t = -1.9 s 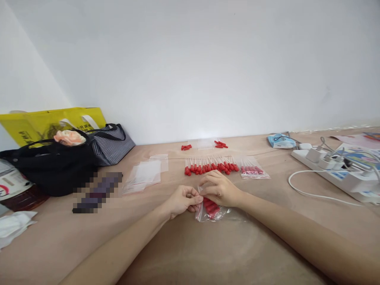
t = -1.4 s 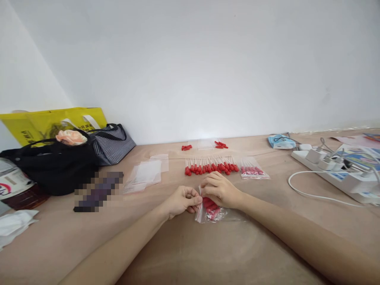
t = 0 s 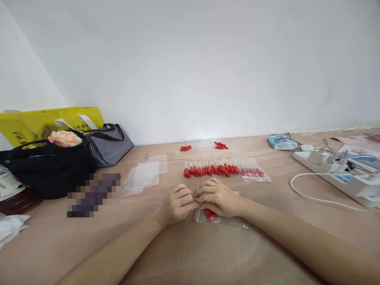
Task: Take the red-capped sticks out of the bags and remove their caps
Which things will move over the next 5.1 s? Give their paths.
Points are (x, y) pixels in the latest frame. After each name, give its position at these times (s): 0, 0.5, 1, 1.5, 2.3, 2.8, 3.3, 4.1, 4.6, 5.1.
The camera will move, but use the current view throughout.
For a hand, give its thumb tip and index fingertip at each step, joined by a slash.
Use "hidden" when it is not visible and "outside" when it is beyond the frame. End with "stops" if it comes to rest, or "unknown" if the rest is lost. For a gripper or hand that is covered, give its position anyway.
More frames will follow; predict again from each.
clear zip bag: (218, 214) (216, 213) (216, 213) (216, 213) (213, 202) (210, 199) stops
bunch of three red-capped sticks: (213, 216) (211, 215) (212, 215) (212, 214) (214, 207) (211, 204) (210, 201) (202, 199) (181, 193) (177, 202)
left hand: (198, 204)/(199, 207) (197, 204)/(196, 208) (199, 204)/(197, 206) (199, 206)/(198, 209) (189, 196)/(196, 200) (197, 197)/(198, 199) (204, 208)/(202, 196) (193, 202)/(200, 198) (173, 196)/(178, 194) (180, 203)/(181, 203)
right hand: (200, 207)/(197, 204) (203, 202)/(203, 207) (205, 201)/(200, 205) (204, 200)/(206, 206) (222, 204)/(219, 194) (221, 202)/(222, 199) (218, 198)/(222, 195) (219, 200)/(222, 195) stops

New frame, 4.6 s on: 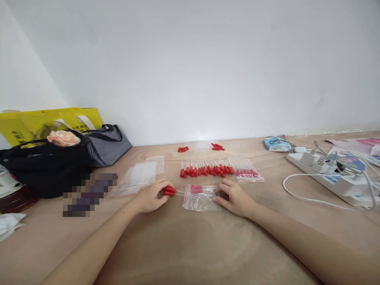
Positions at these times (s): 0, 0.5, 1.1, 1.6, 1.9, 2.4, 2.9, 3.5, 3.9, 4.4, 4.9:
bunch of three red-capped sticks: (176, 192) (171, 201) (166, 175) (173, 172) (176, 170) stops
pair of red-capped sticks: (202, 189) (202, 189) (202, 189) (202, 189) (202, 189) (202, 189) (202, 189) (202, 190) (202, 193) (191, 194) (160, 163)
left hand: (168, 196)/(174, 193) (175, 203)/(176, 203) (175, 177)/(166, 182) unknown

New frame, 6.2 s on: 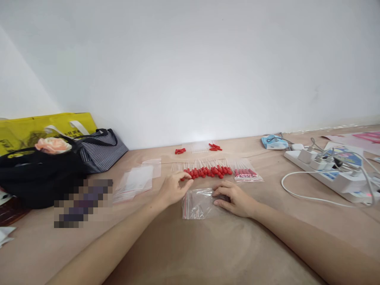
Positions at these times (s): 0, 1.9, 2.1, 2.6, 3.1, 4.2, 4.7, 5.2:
clear zip bag: (202, 204) (133, 184) stops
clear zip bag: (246, 170) (249, 167) (212, 210) (193, 208) (194, 207) (188, 214) (188, 217) (187, 223)
bunch of three red-capped sticks: (249, 171) (251, 172) (216, 216) (196, 215) (197, 211) (196, 212) (195, 218) (193, 221)
pair of red-capped sticks: (239, 171) (254, 164) (215, 201) (193, 204) (195, 202) hidden hidden hidden
left hand: (190, 181)/(192, 179) (159, 198)/(166, 184) (174, 203)/(181, 188) (193, 217)/(194, 193) (206, 221)/(206, 194) (204, 200)/(206, 202) (205, 207)/(204, 215) unknown
right hand: (215, 204)/(212, 199) (246, 164)/(249, 168) (212, 195)/(214, 194) (213, 192)/(215, 195) (209, 193)/(208, 199) (212, 202)/(206, 207) (209, 204)/(211, 212) (207, 209)/(211, 217)

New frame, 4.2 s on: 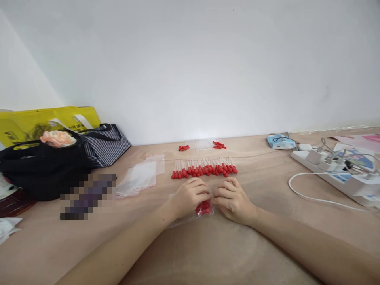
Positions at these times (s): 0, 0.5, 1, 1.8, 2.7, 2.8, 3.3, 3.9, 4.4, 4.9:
clear zip bag: (193, 211) (192, 214) (192, 220) (193, 208) (195, 207) stops
bunch of three red-capped sticks: (201, 210) (199, 215) (198, 218) (198, 211) (199, 212) (199, 212) (200, 206) (213, 201) (219, 199) (239, 175)
left hand: (209, 198)/(211, 200) (210, 204)/(208, 213) unknown
right hand: (217, 200)/(211, 204) (214, 202)/(216, 210) (212, 207)/(215, 215) (211, 207)/(206, 204) (210, 216)/(205, 195) (211, 219)/(204, 193) (207, 218)/(203, 202) (220, 207)/(216, 202) (225, 206)/(222, 198) (242, 180)/(243, 177)

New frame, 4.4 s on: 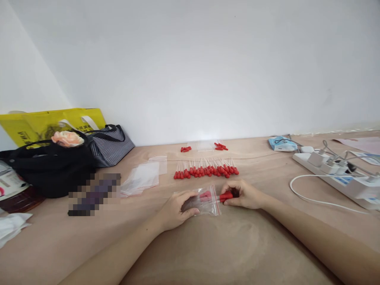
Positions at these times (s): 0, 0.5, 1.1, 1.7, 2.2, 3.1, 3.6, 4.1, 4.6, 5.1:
bunch of three red-capped sticks: (220, 199) (240, 176) (191, 180) (178, 167) (177, 170) stops
pair of red-capped sticks: (201, 196) (201, 196) (200, 196) (200, 196) (200, 196) (201, 197) (205, 205) (217, 202) (240, 165) (224, 167)
left hand: (199, 210)/(200, 196) (192, 198)/(195, 194) (191, 169)/(193, 172) (188, 165)/(182, 167) (179, 166)/(175, 169) (198, 215)/(203, 194) (199, 216)/(204, 195) (199, 217)/(204, 197) (195, 216)/(202, 201) (196, 217)/(201, 200)
right hand: (226, 206)/(224, 198) (243, 180)/(244, 178) (201, 184)/(206, 185) (222, 190)/(223, 192) (222, 192)/(222, 194) (215, 203)/(209, 200) (212, 211)/(215, 203) (220, 209)/(222, 203) (243, 167)/(240, 162) (221, 161)/(213, 158)

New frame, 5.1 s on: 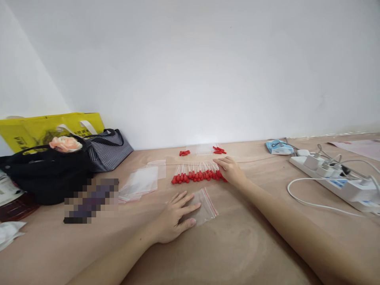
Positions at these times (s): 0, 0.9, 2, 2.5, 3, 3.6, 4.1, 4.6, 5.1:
clear zip bag: (198, 208) (197, 209) (140, 186) (142, 182) (136, 189) stops
single red-capped stick: hidden hidden (229, 170) (229, 170) (227, 169) (226, 168) (202, 194) (197, 193) (197, 196)
left hand: (195, 222)/(201, 205) (192, 203)/(195, 195) (137, 178)/(131, 172) (155, 191)/(154, 180) (203, 218)/(207, 199) (203, 216)/(208, 200) (193, 200)/(191, 193) (197, 196)/(200, 195) (197, 196)/(200, 196)
right hand: (220, 165)/(212, 162) (224, 178)/(221, 178) (216, 220)/(208, 210) (214, 220)/(206, 203) (222, 170)/(224, 166) (223, 166)/(225, 170) (211, 194)/(208, 193) (202, 195)/(200, 192) (203, 195)/(204, 194)

